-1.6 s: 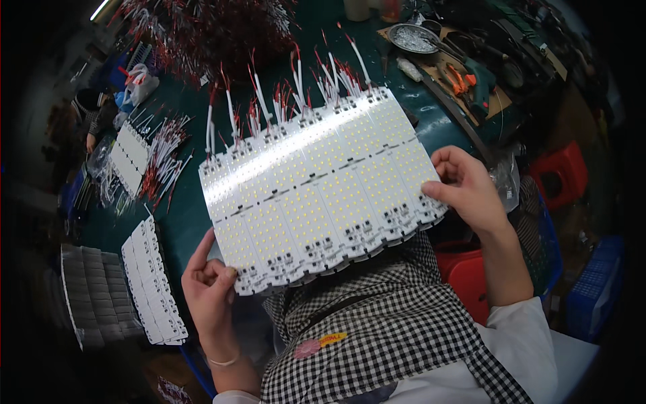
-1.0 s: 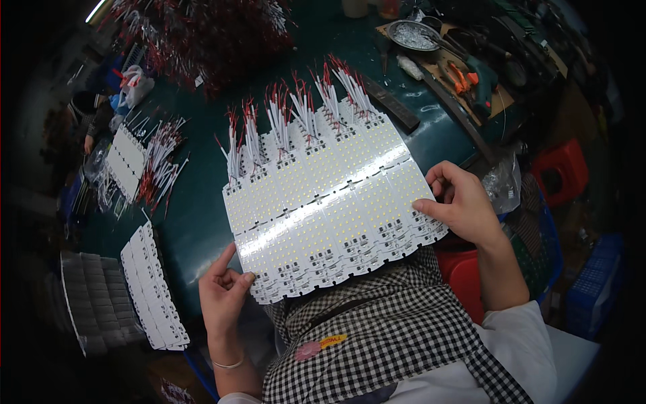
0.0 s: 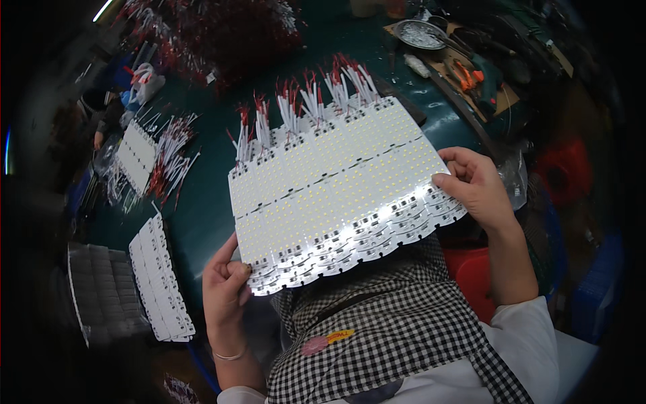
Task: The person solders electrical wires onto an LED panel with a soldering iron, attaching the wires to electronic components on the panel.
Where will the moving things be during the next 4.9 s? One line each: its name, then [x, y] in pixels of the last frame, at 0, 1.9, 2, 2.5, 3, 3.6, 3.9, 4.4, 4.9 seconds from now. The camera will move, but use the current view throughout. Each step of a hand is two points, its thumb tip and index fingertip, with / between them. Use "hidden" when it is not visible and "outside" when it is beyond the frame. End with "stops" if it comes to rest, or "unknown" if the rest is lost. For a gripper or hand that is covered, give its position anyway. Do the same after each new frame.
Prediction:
stack of white LED panels: [338, 194] [338, 187] [331, 182] [328, 176] [330, 179] [333, 177] [325, 166] stops
left hand: [251, 266]/[241, 233] [244, 259]/[239, 228] [241, 254]/[233, 221] [252, 241]/[238, 217] [256, 254]/[239, 226] [253, 253]/[244, 226] [249, 247]/[231, 216] [257, 240]/[238, 213] [257, 247]/[236, 221]
right hand: [432, 178]/[427, 163] [419, 156]/[421, 164] [409, 152]/[412, 154] [401, 155]/[415, 150] [411, 155]/[429, 153] [411, 146]/[421, 159] [404, 137]/[413, 148] [399, 143]/[418, 153] [403, 146]/[422, 151]

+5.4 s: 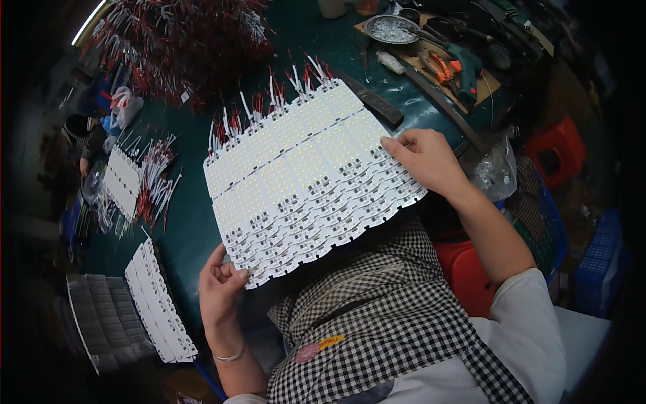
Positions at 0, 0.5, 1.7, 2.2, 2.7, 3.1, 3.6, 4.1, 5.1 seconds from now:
stack of white LED panels: [308, 184] [302, 173] [304, 170] [298, 161] [299, 162] [302, 163] [294, 158] [292, 158] [285, 144]
left hand: [250, 269]/[234, 238] [249, 253]/[232, 224] [234, 252]/[229, 227] [240, 240]/[226, 218] [245, 252]/[226, 228] [233, 240]/[227, 218] [241, 232]/[230, 210] [264, 265]/[223, 223] [240, 227]/[228, 203]
right hand: [384, 142]/[400, 153] [373, 139]/[392, 146] [372, 125]/[388, 139] [361, 131]/[385, 136] [383, 128]/[399, 135] [367, 119]/[384, 133] [357, 123]/[381, 131] [380, 128]/[398, 136] [359, 109]/[378, 121]

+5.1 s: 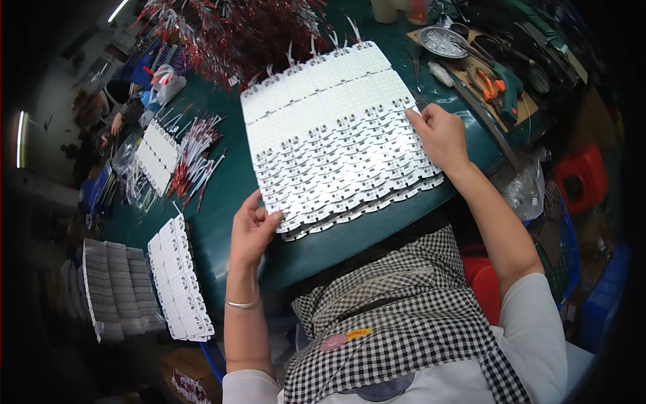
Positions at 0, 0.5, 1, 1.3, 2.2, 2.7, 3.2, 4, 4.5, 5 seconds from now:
left hand: [282, 214]/[270, 190] [284, 218]/[272, 196] [282, 212]/[265, 192] [287, 223]/[265, 199] [262, 217]/[261, 202] [281, 207]/[276, 192] [279, 196]/[272, 183] [286, 208]/[265, 192] [283, 204]/[266, 190] [251, 184]/[251, 177]
right hand: [408, 115]/[424, 129] [404, 121]/[423, 130] [404, 120]/[421, 128] [418, 120]/[435, 129] [419, 127]/[422, 149] [406, 112]/[424, 131] [401, 110]/[421, 124] [417, 124]/[431, 129] [398, 119]/[405, 132] [386, 141]/[391, 136]

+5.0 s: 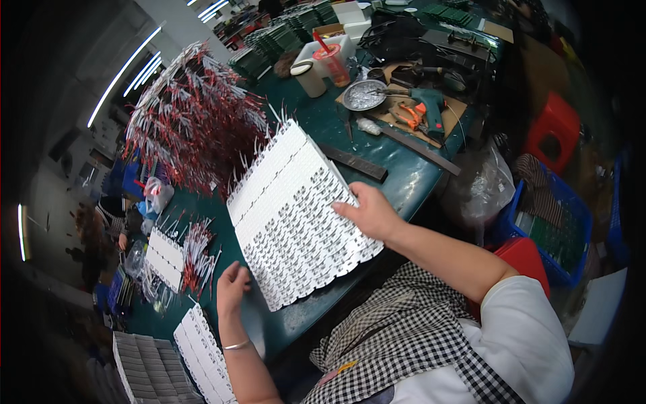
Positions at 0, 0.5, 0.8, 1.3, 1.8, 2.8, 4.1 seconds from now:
stack of white LED panels: [301, 217] [303, 223] [319, 210] [332, 211] [334, 207] [336, 202] [329, 210]
green soldering gun: [429, 103] [429, 103] [429, 103] [431, 101] [461, 86] [436, 142] [350, 168]
left hand: [247, 269]/[247, 263] [247, 225]/[249, 226] [267, 196]/[266, 193] [277, 182]/[267, 176] [315, 196]/[300, 175] [378, 288]/[349, 252] [331, 276]/[314, 250]
right hand: [334, 207]/[340, 200] [354, 250]/[360, 239] [366, 268]/[374, 254] [434, 127]/[451, 126] [460, 122]/[472, 114] [443, 170]/[449, 138] [373, 178]/[360, 148]

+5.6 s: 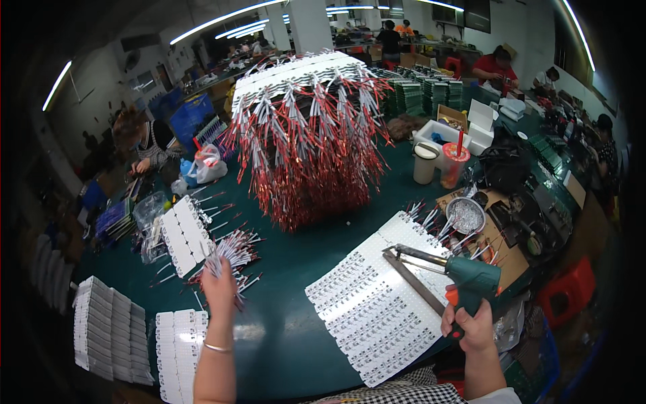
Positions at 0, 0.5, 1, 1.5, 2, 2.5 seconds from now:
green soldering gun: [470, 278] [475, 278] [454, 285] [450, 286] [445, 285] [460, 280]
handful of red and white wires: [224, 268] [247, 298] [253, 292] [234, 300] [267, 337] [277, 308]
left hand: [224, 258]/[224, 261] [258, 288]/[249, 279] [262, 284]/[260, 279] [228, 281]/[229, 278] [292, 334]/[278, 326] [292, 303]/[297, 294]
right hand: [459, 311]/[451, 291] [461, 309]/[455, 287] [434, 329]/[435, 291] [428, 328]/[431, 291] [426, 331]/[430, 294] [435, 318]/[451, 283]

